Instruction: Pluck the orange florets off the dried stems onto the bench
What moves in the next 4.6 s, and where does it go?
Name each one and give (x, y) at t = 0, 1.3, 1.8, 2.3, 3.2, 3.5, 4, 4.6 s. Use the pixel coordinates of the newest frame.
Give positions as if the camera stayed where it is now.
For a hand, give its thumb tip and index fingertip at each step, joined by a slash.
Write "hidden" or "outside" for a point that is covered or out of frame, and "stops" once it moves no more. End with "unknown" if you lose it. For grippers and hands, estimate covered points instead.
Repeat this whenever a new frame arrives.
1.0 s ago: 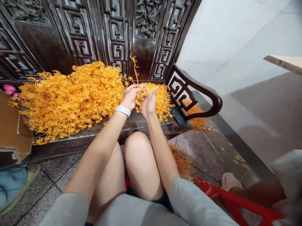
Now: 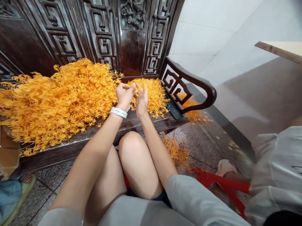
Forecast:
thin orange floret stem: (134, 90) (138, 81) (139, 97) (133, 83) (130, 80) (126, 80) (117, 66) (140, 68)
left hand: (136, 83)/(129, 87) (144, 89)/(140, 93) (145, 87)/(140, 93) (145, 83)/(139, 93) (143, 86)/(132, 92) (141, 89)/(130, 95) (115, 74)/(110, 84) (134, 81)/(128, 90)
right hand: (141, 87)/(139, 82) (144, 85)/(141, 87) (148, 84)/(139, 89) (147, 83)/(139, 91) (146, 86)/(142, 88) (164, 85)/(157, 95) (155, 72)/(150, 74) (151, 78)/(146, 77)

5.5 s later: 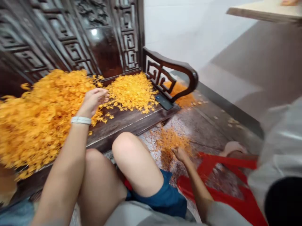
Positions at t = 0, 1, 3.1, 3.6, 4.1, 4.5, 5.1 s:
branched orange floret sprig: hidden hidden hidden (92, 91) (140, 94) (136, 97) (116, 83)
left hand: (105, 90)/(105, 90) (95, 100)/(88, 95) unknown
right hand: (169, 145)/(176, 147) (98, 89)/(99, 89) (75, 90)/(79, 91) (92, 88)/(99, 88) (136, 87)/(146, 94) (133, 101)/(138, 103) (129, 116)/(132, 113)

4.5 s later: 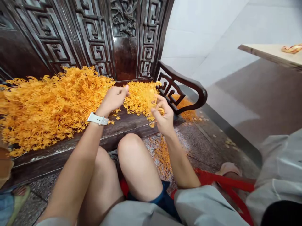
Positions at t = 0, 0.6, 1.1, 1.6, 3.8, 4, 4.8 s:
branched orange floret sprig: (155, 105) (136, 90) (141, 93) (128, 97) (124, 66) (118, 72) (100, 78)
left hand: (127, 89)/(126, 94) (144, 92)/(141, 90) (145, 93)/(139, 98) (132, 93)/(127, 96) (127, 78)/(124, 85) (122, 79)/(119, 84) (107, 80)/(105, 85)
right hand: (152, 109)/(156, 112) (141, 122)/(143, 119) (147, 93)/(148, 96) (141, 92)/(137, 95) (122, 88)/(122, 91) (131, 84)/(131, 91) (131, 77)/(126, 83)

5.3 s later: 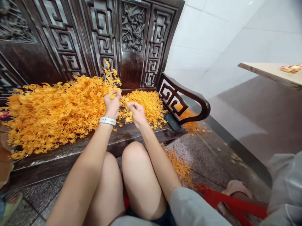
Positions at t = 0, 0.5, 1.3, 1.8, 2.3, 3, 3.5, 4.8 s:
branched orange floret sprig: (112, 80) (105, 83) (101, 84) (112, 81) (123, 78) (119, 80) (97, 87) (113, 83)
left hand: (121, 87)/(119, 92) (116, 81)/(116, 88) (112, 81)/(112, 87) unknown
right hand: (127, 102)/(128, 104) (132, 102)/(131, 102) (126, 106)/(126, 110) (141, 102)/(132, 108) (124, 108)/(124, 108) (131, 118)/(126, 119) (174, 201)/(164, 195) (125, 108)/(123, 109)

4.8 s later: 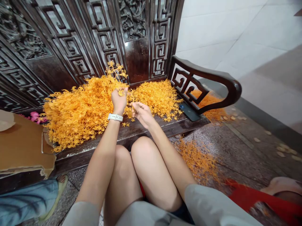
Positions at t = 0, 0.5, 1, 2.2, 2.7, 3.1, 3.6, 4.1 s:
branched orange floret sprig: (119, 80) (118, 81) (112, 81) (130, 114) (134, 113) (135, 116) (118, 93) (119, 94)
left hand: (129, 85)/(125, 90) (129, 83)/(125, 89) (123, 88)/(120, 91) (143, 103)/(138, 93) (146, 100)/(141, 101) (147, 102)/(140, 105) (126, 93)/(123, 96) (130, 91)/(126, 97)
right hand: (132, 103)/(131, 105) (132, 116)/(134, 123) (122, 121)/(131, 119) (147, 98)/(147, 101) (150, 97)/(147, 105) (148, 97)/(149, 101) (141, 141)/(139, 137) (145, 99)/(142, 99)

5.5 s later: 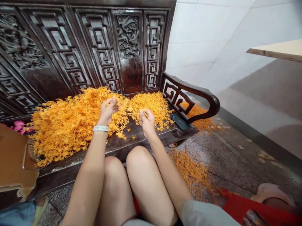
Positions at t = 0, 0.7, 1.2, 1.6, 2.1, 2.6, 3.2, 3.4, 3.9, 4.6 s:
branched orange floret sprig: (116, 105) (129, 117) (131, 121) (125, 129) (125, 100) (125, 98) (106, 99) (109, 98) (111, 98) (125, 109)
left hand: (116, 96)/(116, 102) (127, 122)/(129, 104) (134, 125)/(127, 127) (135, 105)/(130, 116) (139, 104)/(131, 112) (139, 102)/(133, 110) (111, 95)/(111, 100) (114, 98)/(115, 102) (118, 98)/(116, 102) (132, 106)/(128, 110)
right hand: (140, 110)/(142, 114) (133, 114)/(135, 114) (141, 110)/(142, 109) (139, 110)/(140, 110) (136, 110)/(137, 111) (136, 109)/(139, 110) (136, 157)/(132, 156) (141, 101)/(138, 106) (130, 118)/(129, 116) (137, 109)/(136, 109)

